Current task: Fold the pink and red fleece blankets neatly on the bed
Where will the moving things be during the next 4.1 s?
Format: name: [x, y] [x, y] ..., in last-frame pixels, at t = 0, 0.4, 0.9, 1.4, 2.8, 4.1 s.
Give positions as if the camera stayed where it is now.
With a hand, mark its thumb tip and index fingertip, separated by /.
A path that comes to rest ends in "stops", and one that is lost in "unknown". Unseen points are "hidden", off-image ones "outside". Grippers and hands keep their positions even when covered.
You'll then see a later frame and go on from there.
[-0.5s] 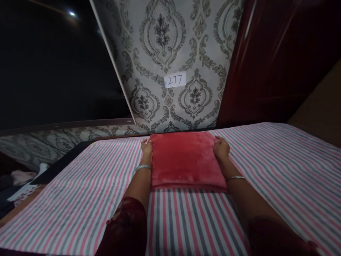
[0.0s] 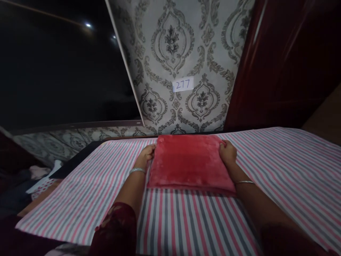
left hand: [161, 145]/[160, 144] [163, 150]/[162, 150] [160, 168]/[160, 163] [153, 176]/[154, 175] [159, 154]/[156, 162] [166, 132]/[165, 134]
right hand: [221, 144]/[221, 141] [220, 144]/[220, 141] [221, 147]/[220, 144] [239, 177]/[236, 167] [231, 150]/[231, 156] [211, 135]/[210, 135]

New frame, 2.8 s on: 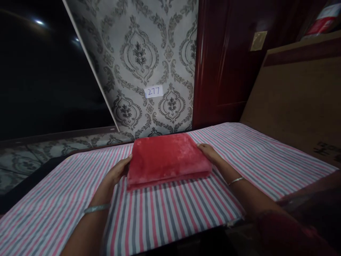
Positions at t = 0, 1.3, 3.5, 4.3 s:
left hand: [136, 157]/[134, 165] [143, 137]/[143, 139] unknown
right hand: [196, 144]/[197, 149] [183, 135]/[182, 135] [189, 132]/[187, 135] [189, 157]/[186, 150]

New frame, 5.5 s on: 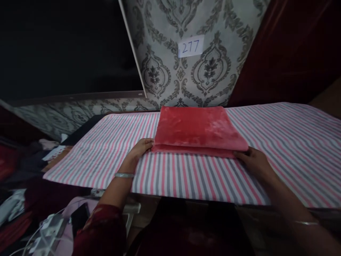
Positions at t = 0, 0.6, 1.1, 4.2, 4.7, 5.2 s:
left hand: [157, 146]/[156, 147] [156, 150]/[155, 150] [153, 146]/[152, 148] [166, 112]/[163, 114] unknown
right hand: [234, 152]/[236, 153] [238, 152]/[239, 150] [242, 150]/[245, 150] unknown

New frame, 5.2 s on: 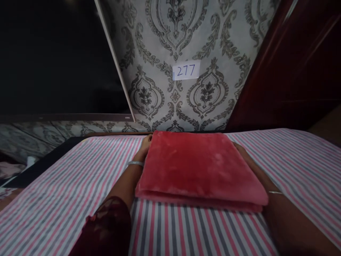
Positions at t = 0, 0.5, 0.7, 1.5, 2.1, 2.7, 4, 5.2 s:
folded red fleece blanket: [194, 165] [189, 163] [187, 159] [187, 159] [190, 157] [191, 161] [200, 175] [203, 183]
left hand: [160, 137]/[157, 138] [145, 161]/[148, 152] [145, 160]/[146, 151] [147, 149]/[145, 139] [138, 165]/[143, 166] [142, 175]/[143, 168] [153, 195]/[149, 184] [145, 206]/[146, 204]
right hand: [225, 145]/[221, 146] [246, 178]/[235, 169] [246, 173]/[239, 161] [228, 146]/[229, 140] [258, 184]/[247, 184] [254, 185]/[261, 197] [269, 195]/[259, 185] [285, 207]/[280, 204]

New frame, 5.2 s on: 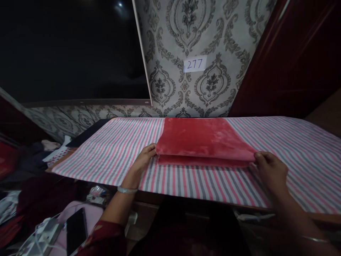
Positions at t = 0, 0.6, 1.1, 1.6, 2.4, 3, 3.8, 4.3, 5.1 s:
left hand: [162, 150]/[162, 152] [162, 153]/[162, 154] [169, 128]/[163, 136] [170, 131]/[166, 130] [187, 127]/[180, 121] [187, 127]/[180, 121] [193, 133]/[189, 125] [193, 132]/[188, 125] [166, 131]/[167, 130]
right hand: [254, 154]/[253, 157] [246, 153]/[246, 157] [229, 128]/[226, 131] [225, 130]/[223, 124] [206, 125]/[209, 121] [206, 125]/[209, 120] [196, 130]/[194, 124] [201, 135]/[201, 128] [204, 139]/[203, 133]

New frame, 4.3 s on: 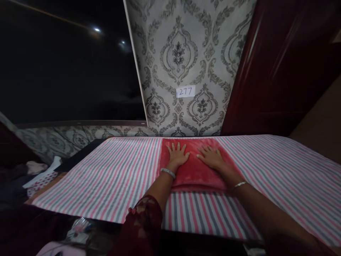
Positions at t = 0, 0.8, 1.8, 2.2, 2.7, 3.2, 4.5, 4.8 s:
left hand: [189, 153]/[185, 145] [163, 152]/[164, 151] [160, 153]/[159, 159] [164, 151]/[161, 154] [164, 138]/[164, 141] [167, 142]/[164, 145] [164, 177]/[164, 176] [165, 177]/[166, 175]
right hand: [198, 155]/[197, 148] [201, 160]/[199, 153] [202, 160]/[200, 154] [202, 153]/[201, 150] [206, 153]/[206, 148] [206, 152]/[207, 147] [245, 172]/[240, 174] [243, 173]/[241, 178]

